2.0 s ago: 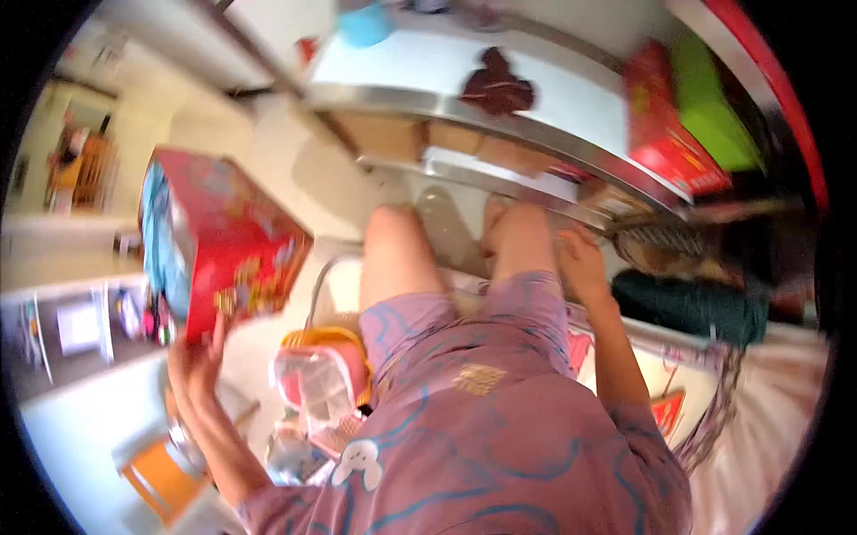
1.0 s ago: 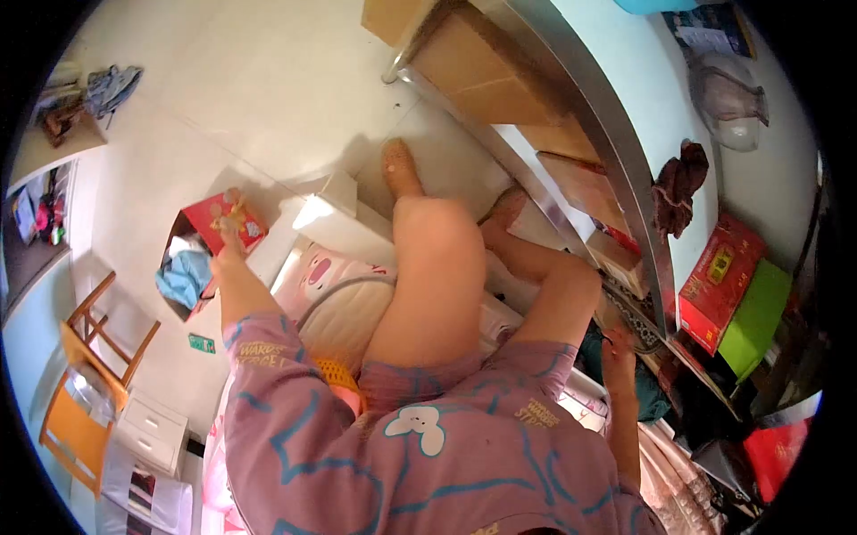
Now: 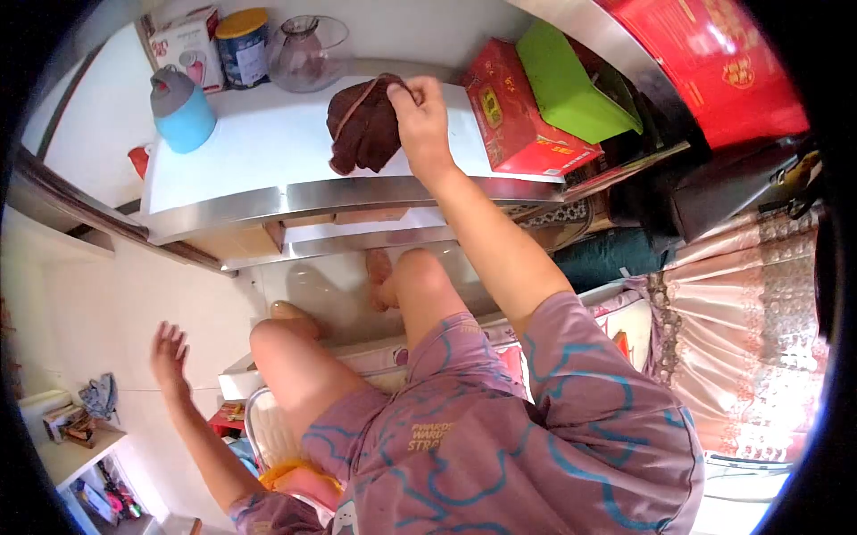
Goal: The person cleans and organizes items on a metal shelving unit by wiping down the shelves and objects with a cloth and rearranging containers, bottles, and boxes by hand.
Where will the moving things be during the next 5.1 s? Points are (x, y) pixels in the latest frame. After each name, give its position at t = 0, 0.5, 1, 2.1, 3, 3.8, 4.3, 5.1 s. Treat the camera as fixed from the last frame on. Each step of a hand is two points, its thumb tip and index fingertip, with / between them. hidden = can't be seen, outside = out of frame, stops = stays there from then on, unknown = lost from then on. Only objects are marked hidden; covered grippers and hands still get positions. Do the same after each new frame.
dark brown cloth: (364, 124) (360, 164) (434, 78) (443, 184) (426, 176) (399, 145) stops
green plastic bin of odds and ends: (576, 87) (576, 87) (576, 87) (576, 87) (576, 87) (576, 87) (574, 101) (417, 242)
left hand: (165, 338)/(163, 325) (278, 320)/(269, 312) (270, 316)/(264, 314) (280, 323)/(272, 320) (286, 316)/(280, 315) (278, 319)/(274, 320) (277, 323)/(271, 323) (369, 385)/(351, 350)
right hand: (393, 88)/(400, 93) (348, 173)/(334, 159) (410, 69)/(422, 59) (450, 194)/(442, 183) (417, 201)/(422, 182) (593, 108)/(582, 109) (621, 103)/(612, 106) (522, 290)/(520, 272)

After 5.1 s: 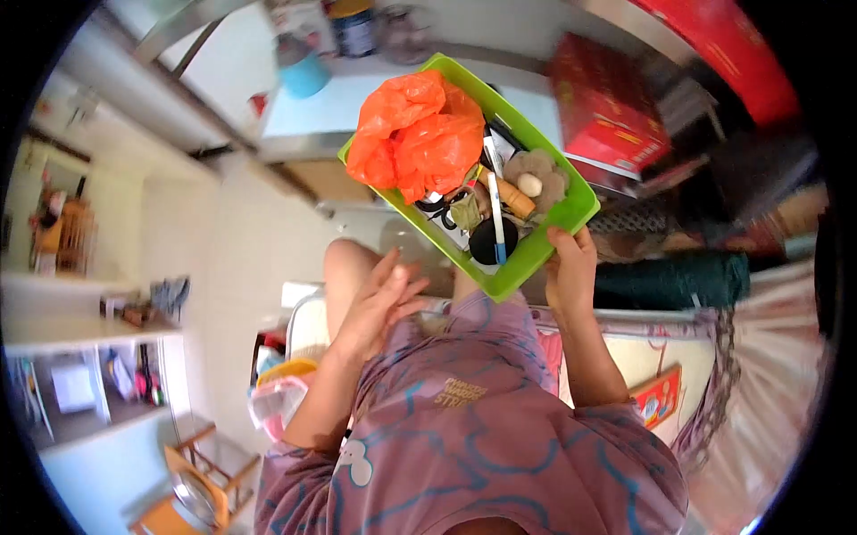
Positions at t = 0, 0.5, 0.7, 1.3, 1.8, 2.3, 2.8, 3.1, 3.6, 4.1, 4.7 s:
green plastic bin of odds and ends: (469, 174) (252, 245) (202, 285) (246, 378) (255, 375) (255, 375) hidden hidden hidden hidden hidden
red carton with gold lettering: (605, 104) (605, 104) (605, 104) (605, 104) (605, 104) (616, 105) (625, 110) (629, 112) (621, 111) (620, 113) (613, 111)
left hand: (391, 263)/(395, 251) (269, 288)/(275, 276) (228, 299)/(228, 288) (274, 376)/(271, 386) (244, 386)/(247, 388) (244, 238)/(249, 229) (522, 157)/(524, 151) (616, 134)/(627, 103) (630, 132)/(631, 92) (634, 129)/(633, 94) (636, 132)/(637, 130)
right hand: (552, 227)/(553, 212) (364, 209)/(360, 205) (400, 195)/(397, 200) (468, 223)/(468, 228) (531, 165)/(530, 171) (635, 126)/(630, 126) (632, 123)/(631, 124) (637, 132)/(635, 130) (638, 136)/(646, 125) (639, 132)/(635, 123) (650, 142)/(648, 131)

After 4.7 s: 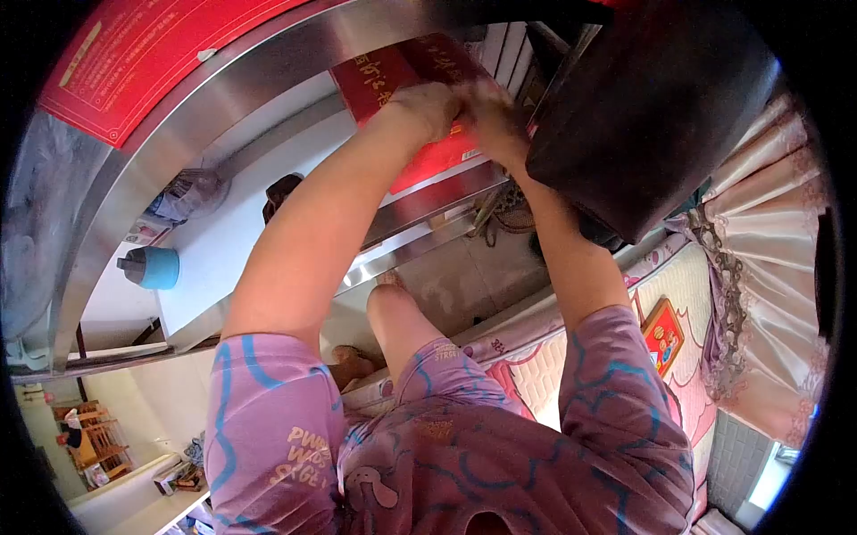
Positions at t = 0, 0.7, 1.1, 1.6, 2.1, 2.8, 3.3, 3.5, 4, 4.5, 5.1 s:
left hand: (440, 125)/(445, 116) (436, 132)/(436, 129) (440, 134)/(445, 129) (451, 122)/(449, 111) (448, 137)/(452, 122) (454, 135)/(453, 127) (460, 150)/(457, 147) (460, 139)/(457, 133) (449, 147)/(447, 143) (368, 89)/(376, 88) (320, 183)/(314, 193)
right hand: (473, 115)/(465, 99) (494, 114)/(462, 82) (470, 134)/(455, 86) (462, 132)/(454, 89) (463, 125)/(454, 85) (465, 113)/(466, 71) (457, 118)/(452, 82) (458, 118)/(449, 84) (467, 117)/(454, 81) (472, 122)/(455, 82) (454, 115)/(444, 84)

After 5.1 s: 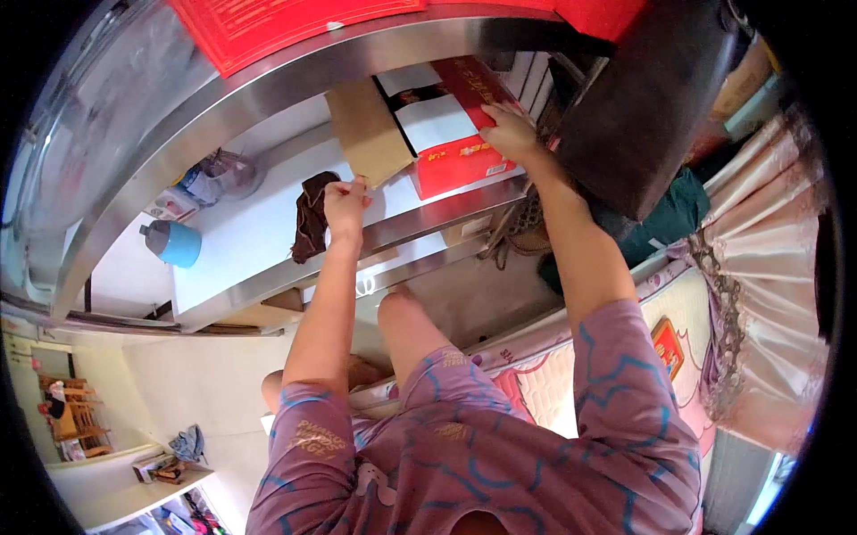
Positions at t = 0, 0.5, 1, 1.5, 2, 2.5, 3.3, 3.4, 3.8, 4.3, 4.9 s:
red carton with gold lettering: (442, 123) (430, 126) (415, 122) (431, 126) (423, 123) (423, 128) (421, 124) (428, 122) (429, 126) (431, 126) (439, 120)
left hand: (360, 178)/(353, 187) (356, 175)/(347, 188) (355, 176)/(350, 189) (357, 175)/(354, 188) (353, 177)/(347, 190) (357, 177)/(351, 189) (341, 172)/(334, 181) (340, 173)/(334, 181) (334, 172)/(328, 176) (356, 145)/(344, 139) (446, 142)/(436, 129)
right hand: (484, 131)/(478, 104) (391, 112)/(401, 106) (427, 151)/(447, 148) (439, 172)/(446, 166) (418, 125)/(441, 114) (424, 69)/(450, 66) (484, 129)/(494, 120) (516, 161)/(518, 158) (515, 192)/(502, 193) (465, 129)/(459, 114) (467, 119)/(482, 108)

